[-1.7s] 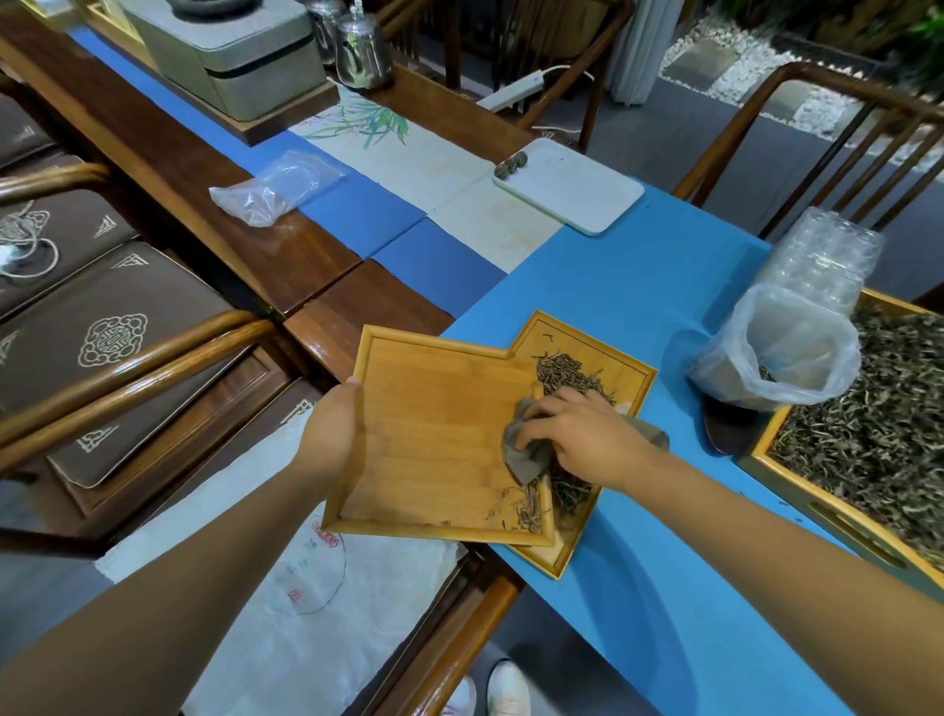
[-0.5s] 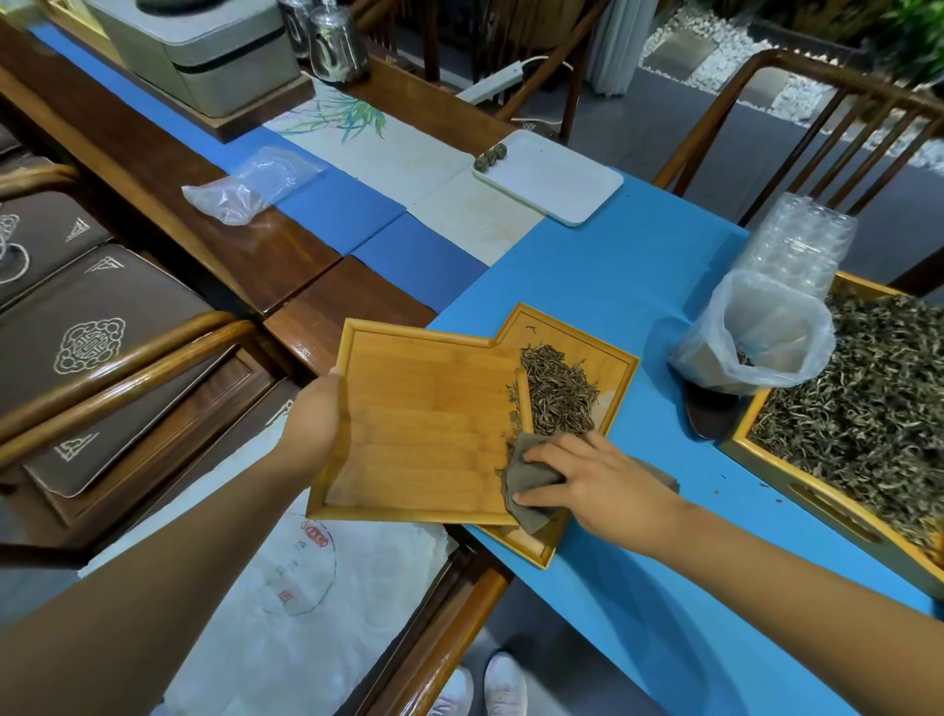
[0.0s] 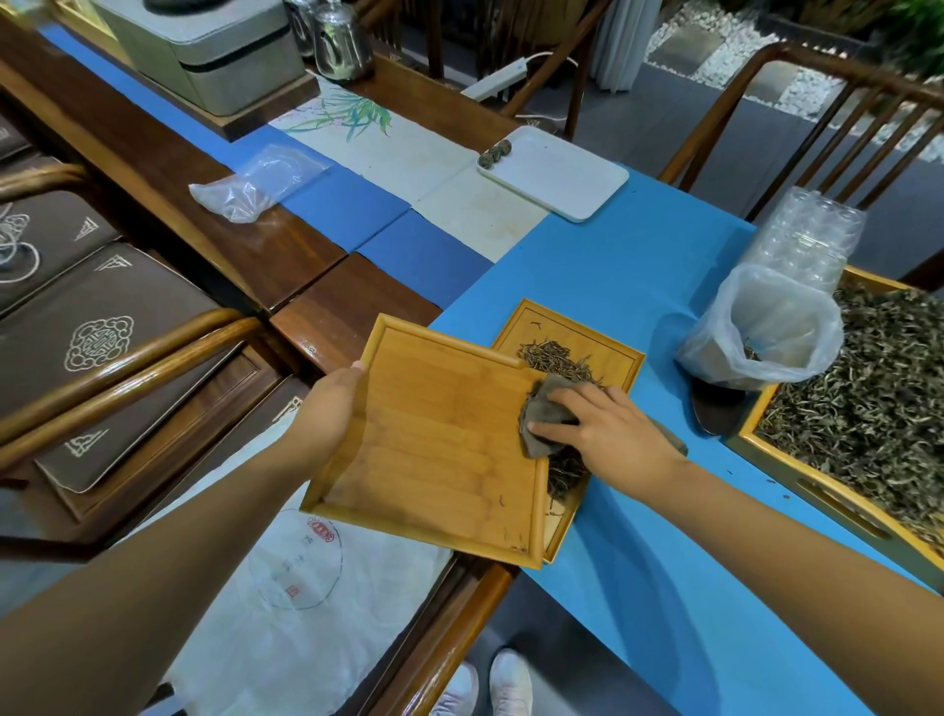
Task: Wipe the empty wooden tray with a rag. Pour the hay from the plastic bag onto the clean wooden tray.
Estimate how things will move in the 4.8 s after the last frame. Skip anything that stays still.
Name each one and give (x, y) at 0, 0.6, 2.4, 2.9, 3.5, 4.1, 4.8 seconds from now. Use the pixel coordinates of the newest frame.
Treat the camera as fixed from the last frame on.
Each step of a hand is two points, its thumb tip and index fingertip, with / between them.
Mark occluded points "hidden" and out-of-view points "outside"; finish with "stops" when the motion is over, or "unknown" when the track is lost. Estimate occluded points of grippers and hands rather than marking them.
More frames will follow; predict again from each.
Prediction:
square wooden tray: (432, 440) (421, 450) (459, 447) (582, 468) (675, 548) (678, 559) (695, 572)
gray rag: (549, 418) (523, 461) (623, 398) (833, 499) outside outside outside
left hand: (355, 363)/(364, 381) (349, 372)/(367, 391) (377, 373)/(393, 394) (538, 371)/(558, 383) (677, 448)/(690, 470) (681, 473)/(686, 501) (696, 489)/(674, 516)
right hand: (581, 433)/(525, 412) (568, 489)/(508, 462) (648, 414)/(623, 371) (818, 515)/(806, 455) outside outside outside

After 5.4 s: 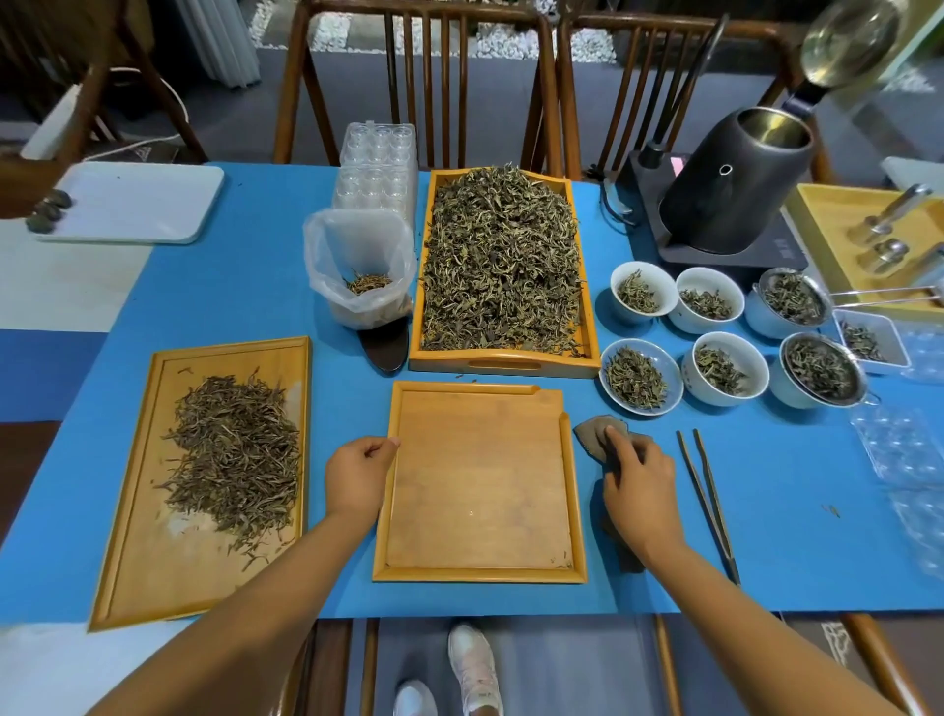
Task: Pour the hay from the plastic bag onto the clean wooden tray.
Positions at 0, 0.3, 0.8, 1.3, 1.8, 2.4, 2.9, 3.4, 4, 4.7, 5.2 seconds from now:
gray rag: (605, 452) (599, 453) (649, 516) stops
translucent plastic bag: (360, 269) (360, 269) (360, 269) (360, 269) (364, 262) (357, 253) (376, 275) (425, 423) (462, 523) (478, 511) (476, 486)
small batch of hay: (367, 283) (367, 283) (367, 283) (367, 283) (369, 290) (364, 285) (384, 310) (435, 435) hidden hidden hidden
left hand: (395, 436)/(391, 460) (378, 404)/(370, 407) (337, 343)/(308, 330) (349, 342)/(320, 297) (369, 335)/(367, 305) (365, 317)/(356, 305) (371, 357)/(363, 321) (421, 508)/(422, 462) (472, 568)/(462, 536) (476, 503)/(464, 542) (466, 460)/(460, 510)
right hand: (613, 472)/(613, 427) (603, 440)/(614, 403) (493, 339)/(498, 296) (406, 322)/(414, 280) (394, 316)/(402, 280) (403, 290)/(401, 289) (420, 326)/(421, 311) (466, 468)/(472, 450) (512, 533)/(530, 561) (535, 503)/(548, 541) (529, 467)/(540, 506)

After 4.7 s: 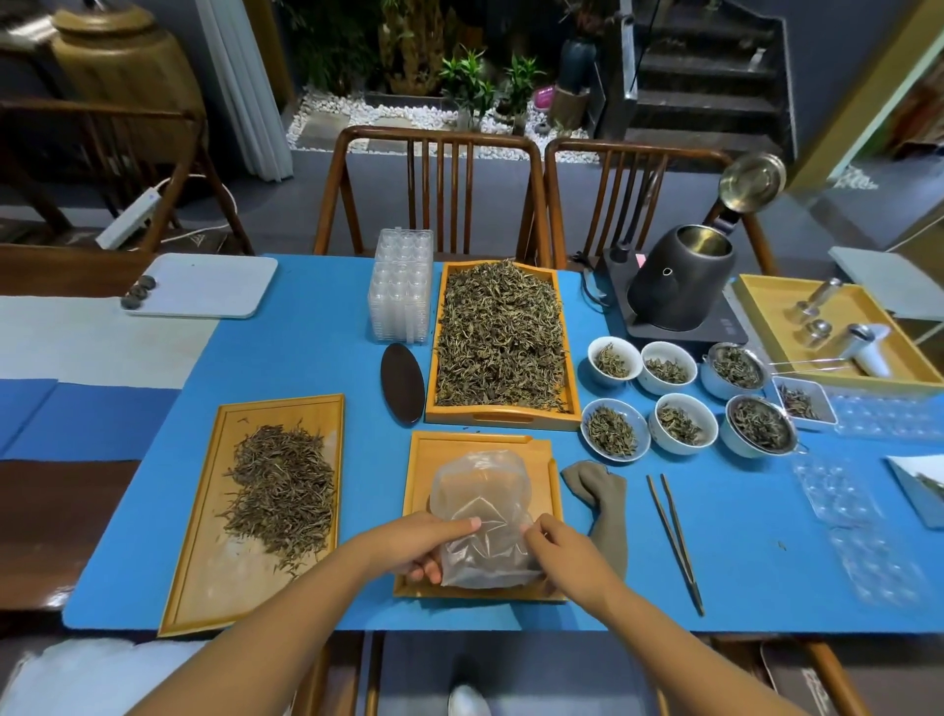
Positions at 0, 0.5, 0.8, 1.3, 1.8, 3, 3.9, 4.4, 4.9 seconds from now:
translucent plastic bag: (482, 520) (481, 502) (480, 495) (484, 496) (486, 494) (451, 392) (411, 342) (399, 349) (398, 352)
small batch of hay: hidden hidden hidden hidden (483, 561) (475, 518) stops
left hand: (480, 521)/(470, 556) (472, 487)/(467, 532) (471, 474)/(464, 521) (465, 451)/(457, 513) (463, 432)/(458, 517) (445, 410)/(438, 418) (388, 367)/(381, 349) (377, 390)/(358, 357) (381, 401)/(360, 370)
right hand: (526, 521)/(535, 550) (521, 493)/(530, 523) (520, 480)/(525, 507) (517, 450)/(523, 480) (516, 426)/(528, 458) (485, 424)/(493, 420) (434, 380)/(437, 377) (429, 395)/(441, 389) (462, 412)/(472, 407)

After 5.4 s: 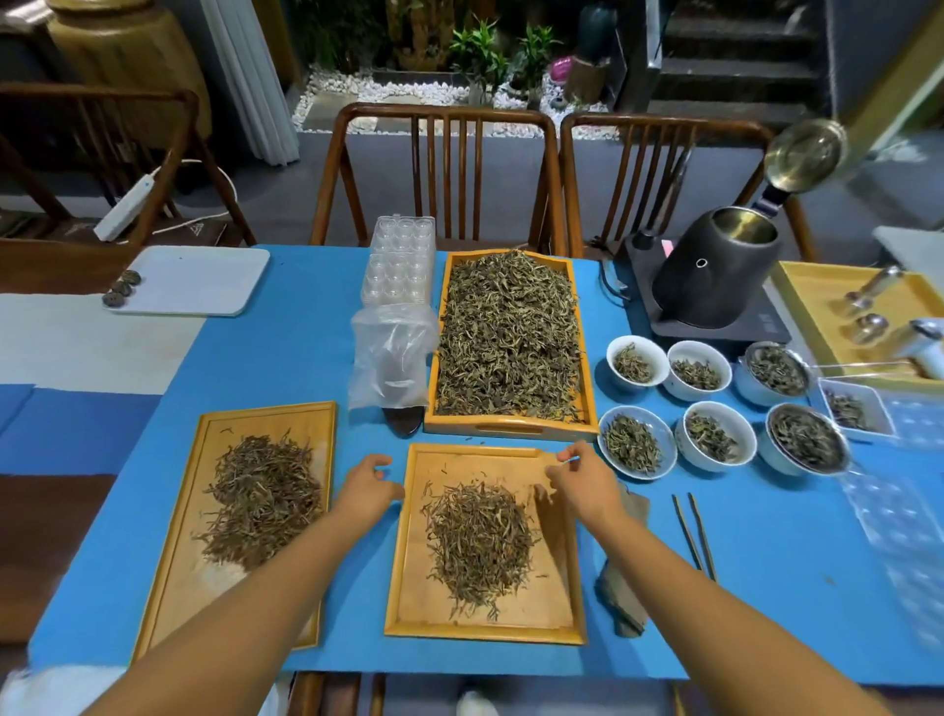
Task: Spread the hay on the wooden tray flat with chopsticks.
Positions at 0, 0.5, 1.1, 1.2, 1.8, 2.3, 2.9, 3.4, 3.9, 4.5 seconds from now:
wooden chopsticks: (695, 536) (687, 524) (693, 535) (692, 533) (604, 497) (498, 566) (499, 526) (490, 518) (474, 509) (455, 513)
small batch of hay: (479, 542) (479, 542) (479, 542) (479, 542) (479, 542) (474, 536) (473, 528) (468, 525) stops
left hand: (402, 492)/(390, 463) (412, 531)/(401, 490) (408, 529)/(401, 494) (409, 528)/(400, 493) (407, 527)/(400, 490) (405, 517)/(401, 490) (397, 515)/(402, 492) stops
right hand: (550, 468)/(560, 462) (675, 545)/(691, 533) (691, 563)/(717, 550) (695, 564)/(715, 551) (602, 522)/(607, 507) (522, 587)/(519, 563) (513, 547)/(515, 526) (504, 538)/(511, 517) (480, 524)/(487, 501) (474, 535)/(476, 508)

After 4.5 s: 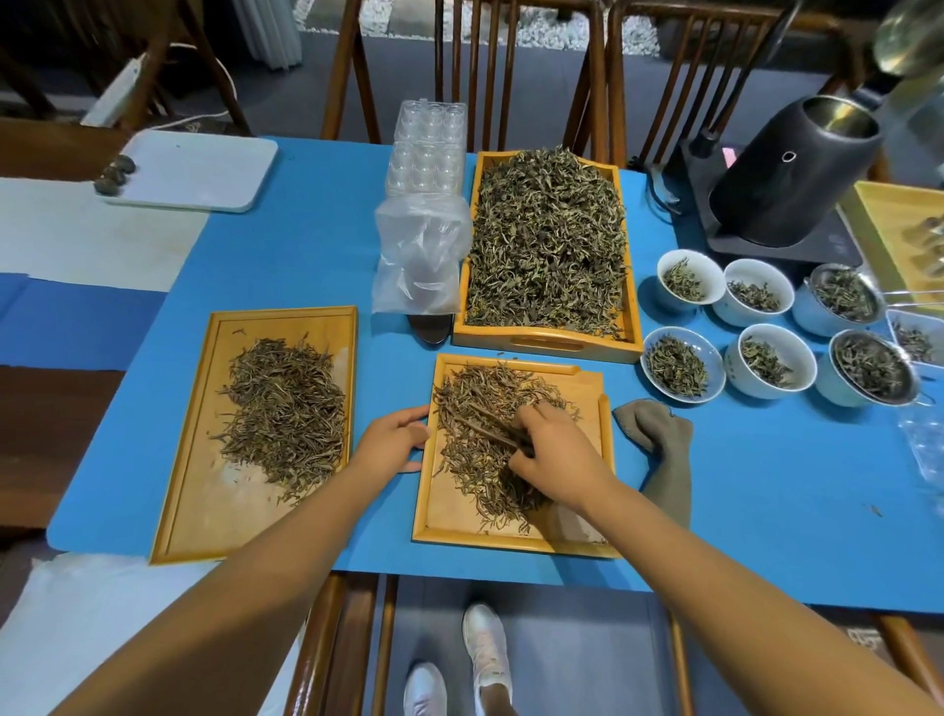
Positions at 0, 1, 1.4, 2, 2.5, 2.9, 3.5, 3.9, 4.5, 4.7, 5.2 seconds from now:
wooden chopsticks: (490, 425) (496, 445) (523, 468) (501, 485) (521, 520) (552, 531) (588, 523) (596, 530) (555, 459) (580, 474) (561, 432)
right hand: (509, 448)/(512, 423) (515, 465)/(515, 441) (543, 493)/(545, 470) (526, 510)/(524, 484) (540, 540)/(535, 518) (577, 557)/(573, 537) (608, 560)/(609, 541) (610, 560)/(607, 536) (570, 483)/(576, 467) (595, 501)/(605, 491) (572, 460)/(578, 442)

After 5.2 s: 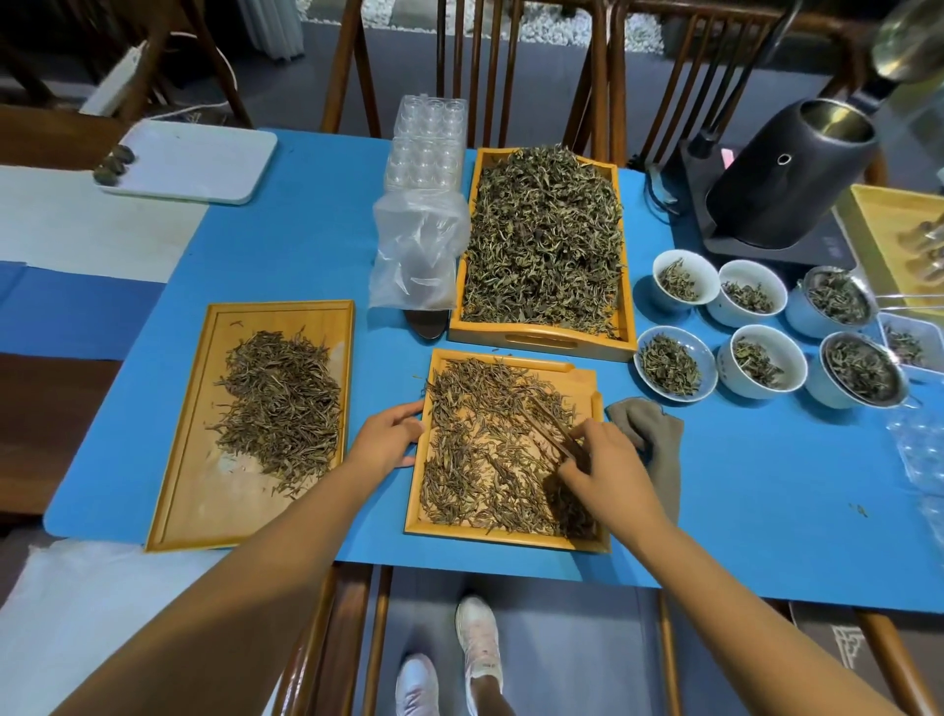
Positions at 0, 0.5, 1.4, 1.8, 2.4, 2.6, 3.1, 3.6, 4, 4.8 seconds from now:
wooden chopsticks: (553, 428) (532, 397) (462, 409) (539, 401) (606, 430) (614, 442) (608, 445) (628, 437) (636, 432) (632, 422)
right hand: (563, 455)/(570, 438) (542, 423)/(551, 408) (475, 433)/(481, 408) (545, 426)/(554, 413) (608, 462)/(621, 443) (614, 474)/(628, 455) (607, 476)/(621, 459) (621, 466)/(632, 459) (631, 462)/(650, 455) (596, 437)/(597, 445)

